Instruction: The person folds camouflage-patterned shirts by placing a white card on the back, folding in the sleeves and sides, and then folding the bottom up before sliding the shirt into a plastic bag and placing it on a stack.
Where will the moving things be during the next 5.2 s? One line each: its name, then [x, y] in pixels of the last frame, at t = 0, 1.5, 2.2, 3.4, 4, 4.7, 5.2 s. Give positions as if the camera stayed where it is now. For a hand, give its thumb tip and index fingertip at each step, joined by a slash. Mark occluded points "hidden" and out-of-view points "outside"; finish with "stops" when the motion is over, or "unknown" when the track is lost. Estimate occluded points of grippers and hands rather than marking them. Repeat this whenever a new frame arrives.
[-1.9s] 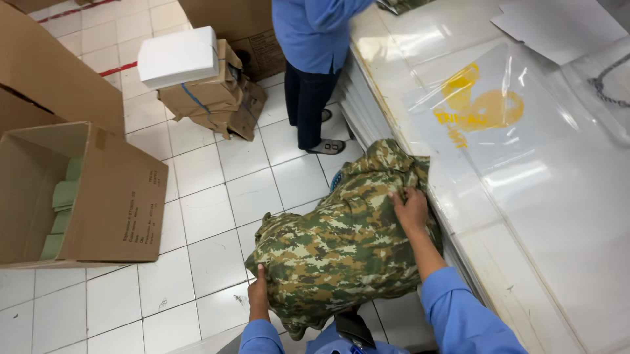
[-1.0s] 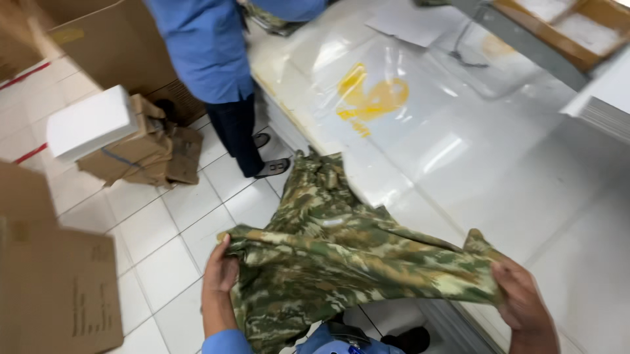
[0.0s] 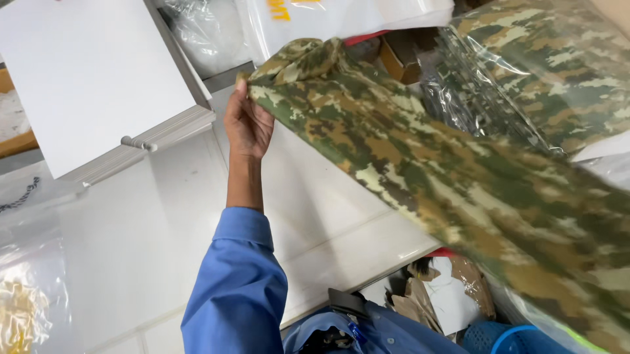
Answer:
camouflage shirt: [463, 182] [295, 214] [282, 213] [216, 257] stops
white card: [93, 74] [93, 74] [93, 74] [93, 74] [93, 74] [65, 88] [71, 89]
left hand: [248, 84]/[251, 83] [143, 223]/[127, 219] outside/[256, 353] [227, 252]/[212, 236] [237, 303]/[229, 285] [241, 296]/[235, 276] [240, 286]/[235, 268]
right hand: [571, 344]/[571, 329] [199, 348]/[172, 327] [277, 202]/[267, 191] [137, 140]/[118, 114] [160, 132]/[151, 110] [149, 136]/[151, 131] [140, 123]/[134, 122]

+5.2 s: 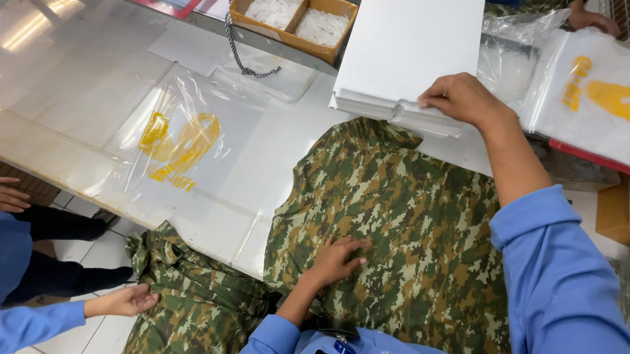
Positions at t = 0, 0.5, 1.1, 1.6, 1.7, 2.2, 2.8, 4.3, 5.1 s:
camouflage shirt: [399, 231] [399, 231] [399, 231] [399, 231] [399, 231] [399, 231] [425, 257] [423, 209] [451, 218]
white card: [413, 49] [470, 139] [401, 324] [360, 224] [361, 223] [355, 220] [351, 202] stops
left hand: [365, 261]/[369, 245] [319, 229]/[343, 216] [314, 261]/[317, 226] [270, 245]/[269, 240] [269, 245]/[269, 241] [269, 236]/[266, 236] [272, 283]/[255, 284] [294, 225]/[286, 226] [353, 140]/[342, 139]
right hand: [427, 101]/[420, 97] [569, 240]/[571, 212] [468, 287]/[460, 278] [419, 243]/[435, 227] [417, 241]/[435, 226] [409, 236]/[430, 221] outside [370, 220]/[367, 212] [556, 214]/[556, 201]

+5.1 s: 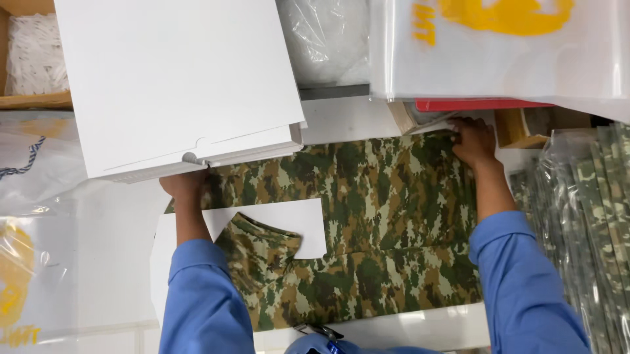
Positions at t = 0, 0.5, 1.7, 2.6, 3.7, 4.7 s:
camouflage shirt: [340, 231] [342, 261] [328, 278] [309, 268] [319, 257] [267, 283]
left hand: [206, 163]/[191, 167] [184, 275]/[179, 270] [190, 300]/[179, 302] [180, 275]/[184, 279] [184, 278]/[180, 275] [176, 288]/[152, 281]
right hand: [455, 140]/[452, 124] [499, 233]/[492, 229] [208, 296]/[209, 271] [197, 287]/[193, 284] [410, 85]/[421, 77] [165, 278]/[160, 285]

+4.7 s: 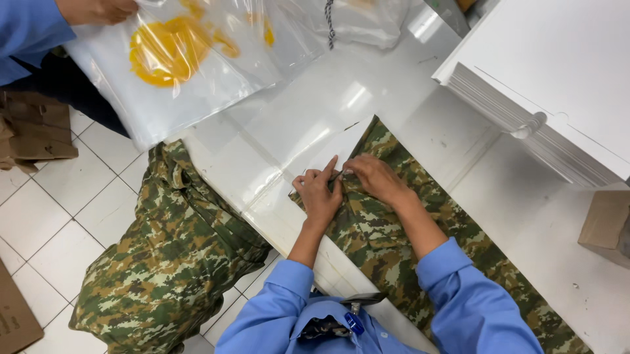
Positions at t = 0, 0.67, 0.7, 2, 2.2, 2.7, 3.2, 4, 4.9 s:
camouflage shirt: [423, 246] [423, 242] [424, 243] [451, 276] [432, 268] [436, 272] [388, 207] [393, 236] [402, 230]
left hand: [339, 180]/[335, 159] [338, 177]/[332, 155] [338, 177]/[333, 156] [376, 246]/[375, 225] [419, 277]/[426, 248] [429, 293]/[436, 259] [291, 205]/[300, 194] [382, 160]/[370, 159] [385, 160]/[386, 147]
right hand: [353, 168]/[345, 169] [341, 169]/[341, 168] [343, 168]/[341, 169] [503, 278]/[523, 276] outside outside [357, 176]/[378, 138] [475, 214]/[465, 215] [462, 183]/[466, 169]

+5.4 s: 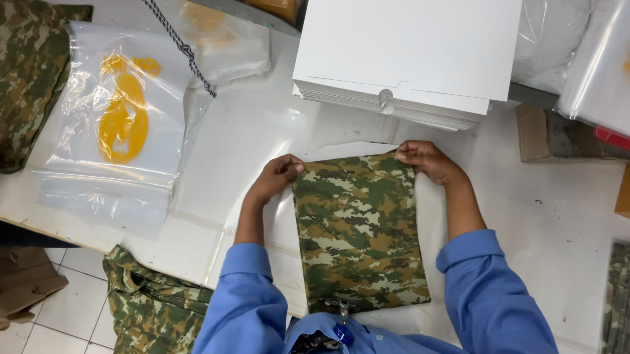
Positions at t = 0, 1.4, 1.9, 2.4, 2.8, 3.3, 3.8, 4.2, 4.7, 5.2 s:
camouflage shirt: [359, 231] [398, 211] [407, 229] stops
white card: [349, 149] [345, 276] [382, 303] stops
clear plastic bag with yellow print: [602, 64] [602, 64] [602, 64] outside outside outside [352, 229] [291, 225] [285, 246] [321, 249]
left hand: [304, 167]/[305, 167] [377, 323]/[377, 313] [351, 257]/[354, 233] [357, 247]/[358, 226] [420, 255]/[426, 237] [474, 278]/[478, 261] [305, 247]/[293, 226] [267, 250]/[225, 238] [364, 294]/[356, 249] [396, 254]/[391, 251]
right hand: [394, 159]/[395, 160] [352, 285]/[332, 270] [440, 246]/[444, 223] outside outside outside [424, 239]/[447, 214] [375, 228]/[408, 207] [359, 251]/[362, 244] [404, 254]/[398, 256]

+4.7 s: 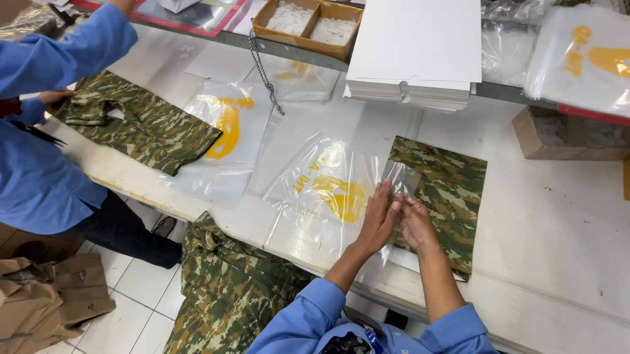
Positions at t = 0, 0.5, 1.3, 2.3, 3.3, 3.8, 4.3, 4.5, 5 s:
camouflage shirt: [435, 205] [435, 205] [435, 205] [435, 205] [435, 205] [407, 209] [428, 204] [429, 202] [422, 220]
white card: [406, 260] [406, 260] [406, 260] [406, 260] [406, 260] [425, 274] [431, 280] [434, 282] [440, 287]
clear plastic bag with yellow print: [337, 197] [365, 208] [402, 184] [474, 116] [438, 144] [432, 143] [447, 136] [446, 133] [428, 141]
left hand: [399, 204]/[391, 180] [423, 200]/[419, 202] [437, 201]/[441, 185] [422, 135]/[426, 129] [383, 148]/[381, 131] [376, 157]/[371, 158] [397, 154]/[395, 156] [401, 153]/[392, 142] [382, 172]/[391, 164]
right hand: [394, 198]/[396, 193] [429, 203]/[425, 207] [482, 188]/[469, 176] [521, 140]/[527, 139] [462, 203]/[461, 204] [380, 147]/[378, 146] [400, 140]/[398, 144] [406, 144]/[402, 148] [458, 176]/[479, 164]

